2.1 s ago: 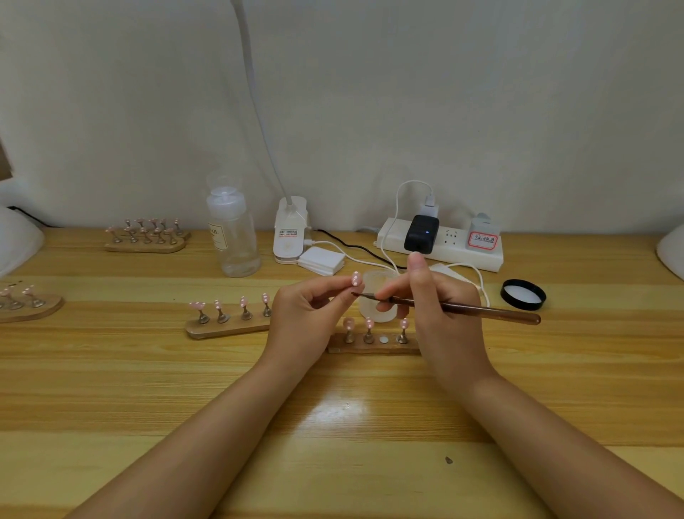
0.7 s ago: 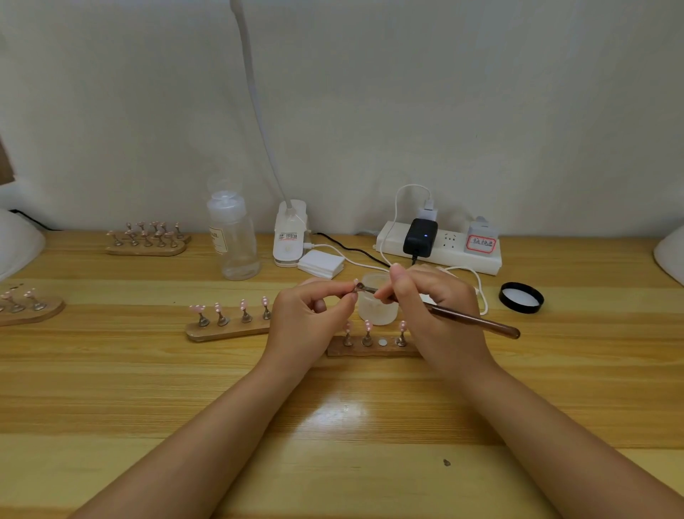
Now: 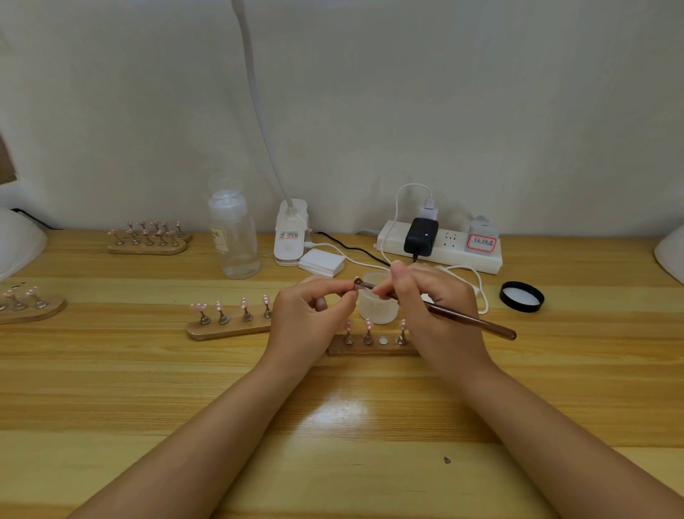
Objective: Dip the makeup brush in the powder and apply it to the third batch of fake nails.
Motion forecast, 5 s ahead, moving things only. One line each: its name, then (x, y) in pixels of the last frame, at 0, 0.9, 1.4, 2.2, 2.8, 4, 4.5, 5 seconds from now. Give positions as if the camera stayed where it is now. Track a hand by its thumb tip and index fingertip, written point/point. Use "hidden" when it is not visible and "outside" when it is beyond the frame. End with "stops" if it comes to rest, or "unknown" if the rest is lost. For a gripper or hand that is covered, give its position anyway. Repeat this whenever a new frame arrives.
brown-handled makeup brush: (435, 309) (442, 303) (441, 300) (441, 298) (448, 297) (458, 302) (454, 309) (443, 318)
right hand: (395, 261)/(372, 288) (403, 257)/(376, 287) (404, 253)/(376, 280) (409, 255)/(376, 281) (412, 247)/(383, 279) (422, 251)/(385, 293) (419, 253)/(387, 284) (407, 266)/(378, 298)

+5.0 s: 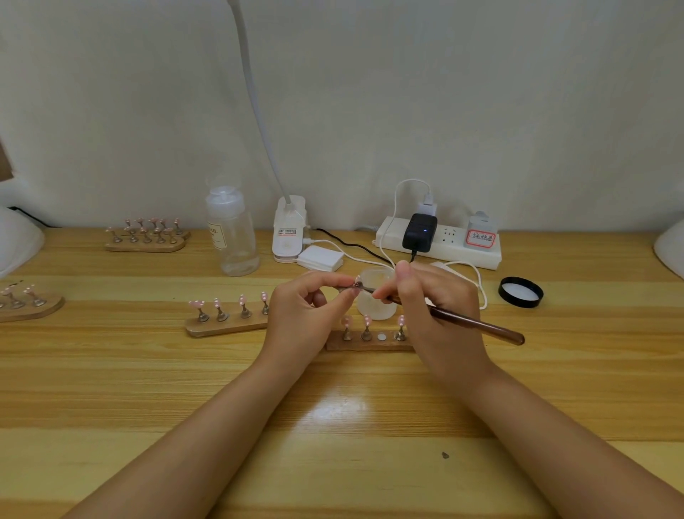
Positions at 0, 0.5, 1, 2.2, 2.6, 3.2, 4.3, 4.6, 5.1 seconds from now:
brown-handled makeup brush: (440, 312) (439, 306) (449, 308) (445, 308) (439, 303) (439, 303) (443, 300) (450, 302) (441, 301)
right hand: (404, 260)/(376, 294) (410, 256)/(375, 282) (419, 257)/(380, 287) (415, 261)/(378, 292) (407, 256)/(374, 278) (410, 255)/(376, 275) (406, 256)/(377, 283) (409, 252)/(379, 284) (411, 252)/(377, 274)

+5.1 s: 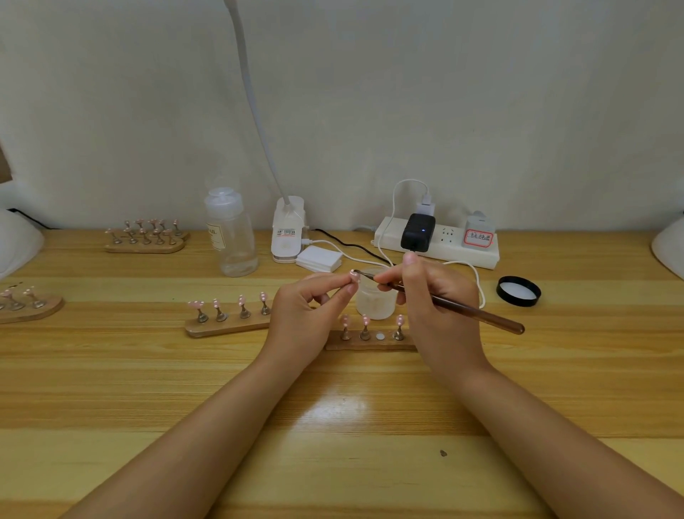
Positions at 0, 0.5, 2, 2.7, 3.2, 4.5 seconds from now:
right hand: (408, 252)/(375, 275) (412, 253)/(378, 279) (400, 249)/(373, 278) (387, 255)/(364, 279) (401, 256)/(369, 280) (409, 254)/(374, 281)

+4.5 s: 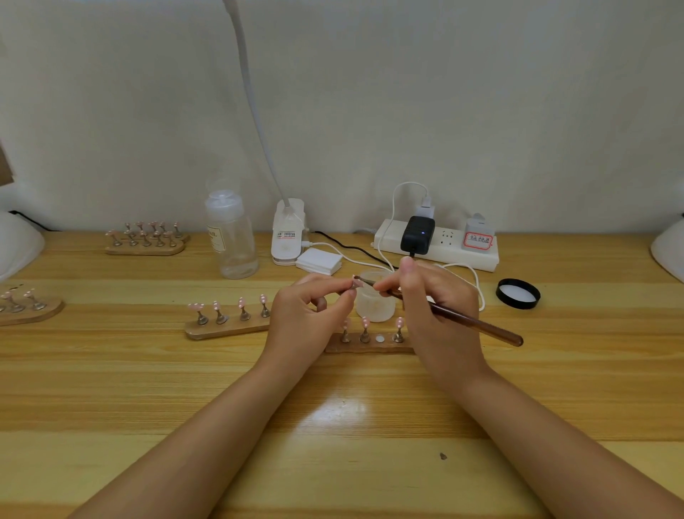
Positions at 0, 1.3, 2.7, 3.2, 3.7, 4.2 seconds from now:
brown-handled makeup brush: (438, 309) (441, 301) (416, 306) (438, 291) (437, 327) (427, 331)
pink fake nail on metal peg: (355, 282) (354, 282) (367, 292) (385, 276) (386, 315) (380, 328)
left hand: (354, 290)/(365, 276) (360, 290)/(364, 274) (375, 304)/(379, 281) (391, 340)/(375, 290) (384, 345)/(377, 305) (381, 345)/(379, 307)
right hand: (409, 257)/(373, 283) (413, 250)/(379, 276) (358, 299)/(370, 273) (376, 274)/(390, 257) (378, 317)/(389, 299) (370, 327)/(381, 307)

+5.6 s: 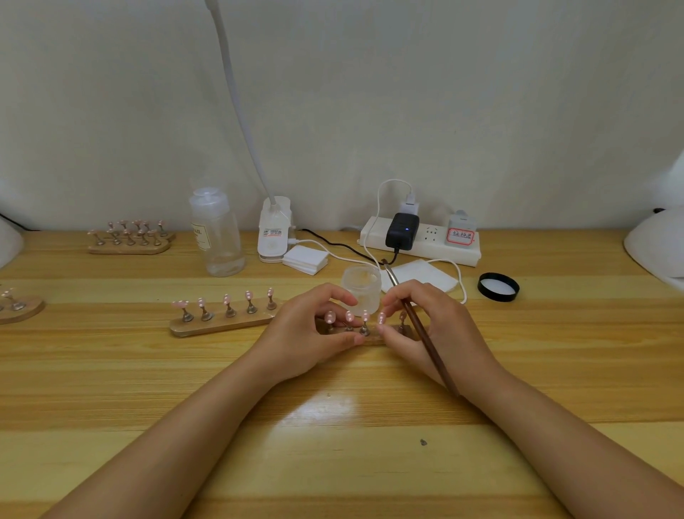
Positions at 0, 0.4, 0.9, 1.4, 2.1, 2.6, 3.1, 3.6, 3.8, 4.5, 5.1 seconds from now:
brown-handled makeup brush: (419, 327) (417, 327) (411, 329) (463, 278) (376, 244) (429, 236) (453, 231) (440, 291) (433, 295) stops
pink fake nail on metal peg: (382, 322) (375, 312) (367, 309) (346, 290) (344, 288) stops
left hand: (364, 338)/(362, 302) (377, 334)/(370, 296) (363, 319)/(375, 302) (347, 298)/(355, 280) (345, 295)/(356, 280) (346, 297)/(354, 281) (343, 296)/(354, 279) stops
right hand: (375, 327)/(380, 306) (368, 315)/(373, 298) (365, 316)/(369, 296) (421, 234)/(386, 241) (338, 235)/(365, 263) (400, 211)/(401, 243) (427, 201)/(422, 233) (397, 242)/(371, 271) (392, 248)/(366, 279) (400, 254)/(368, 291) (400, 252)/(367, 289)

